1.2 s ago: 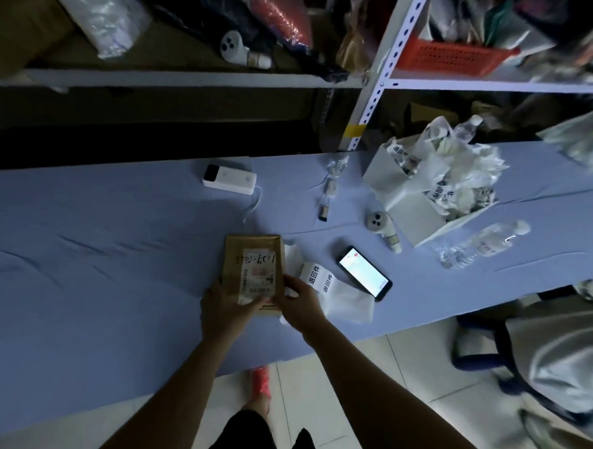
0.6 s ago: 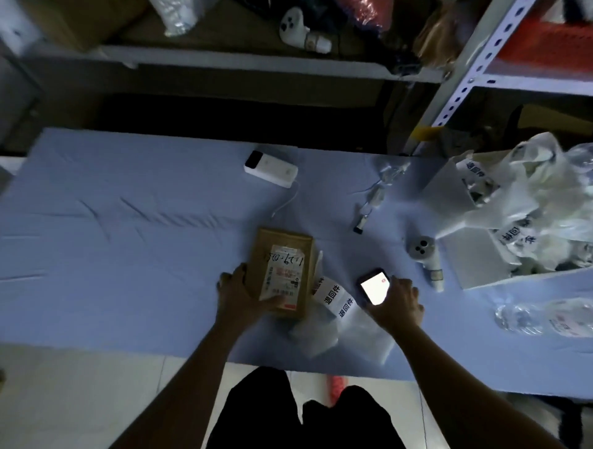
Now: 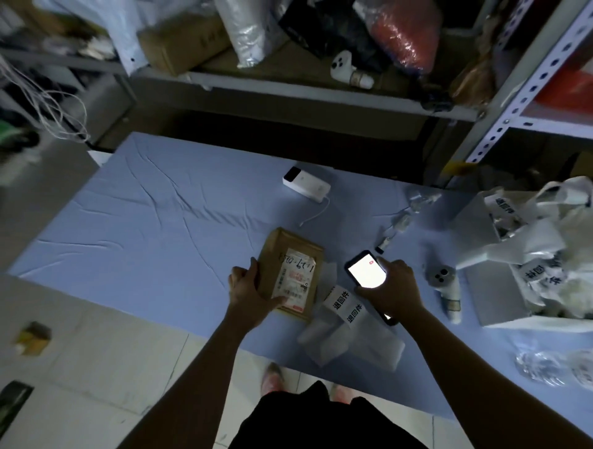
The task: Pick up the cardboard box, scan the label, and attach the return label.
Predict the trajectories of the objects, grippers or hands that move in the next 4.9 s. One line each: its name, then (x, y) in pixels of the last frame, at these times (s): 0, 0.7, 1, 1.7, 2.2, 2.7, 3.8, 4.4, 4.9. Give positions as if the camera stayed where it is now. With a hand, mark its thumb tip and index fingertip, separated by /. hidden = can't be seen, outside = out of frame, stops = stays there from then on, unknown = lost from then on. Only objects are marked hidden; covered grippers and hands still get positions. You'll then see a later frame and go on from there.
brown cardboard box: (290, 273) (290, 269) (290, 268) (283, 267) (279, 264) stops
black smartphone: (375, 285) (368, 299) (373, 298) (408, 322) stops
white label backing strip: (350, 324) (350, 324) (350, 324) (350, 324) (342, 325) (338, 316) (327, 322) stops
white return label sticker: (338, 300) (338, 300) (338, 300) (338, 300) (338, 300) hidden (332, 298) (322, 292) hidden
left hand: (288, 300)/(254, 257) (288, 302)/(266, 255) (288, 300)/(264, 256) (278, 286)/(253, 264) (318, 300)/(316, 293) (339, 296)/(335, 292) (329, 307)/(329, 297) (319, 289)/(320, 295) (309, 276)/(312, 278)
right hand: (351, 292)/(370, 274) (344, 314)/(353, 267) (348, 312)/(359, 265) (384, 322)/(409, 298) (354, 317)/(354, 287) (347, 290)/(352, 264) (337, 302)/(338, 296) (340, 299)/(348, 303) (339, 272)/(334, 279)

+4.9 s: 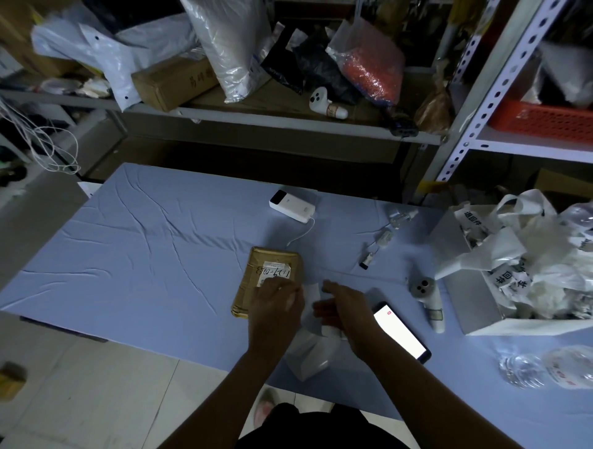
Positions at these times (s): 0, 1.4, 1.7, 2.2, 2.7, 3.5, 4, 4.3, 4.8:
brown cardboard box: (267, 282) (267, 282) (267, 282) (267, 282) (267, 281) (124, 328) outside outside outside
white return label sticker: hidden (273, 253) (275, 251) (276, 252) (273, 254) (124, 285) outside outside outside
left hand: (296, 291)/(298, 292) (271, 253)/(272, 255) (269, 255)/(277, 253) (272, 255)/(277, 254) (250, 278)/(248, 271) (100, 328)/(113, 327) outside outside outside
right hand: (324, 285)/(320, 293) (288, 256)/(284, 257) (284, 254)/(291, 251) (284, 255)/(286, 247) (279, 280)/(295, 273) (137, 318)/(160, 298) outside outside outside

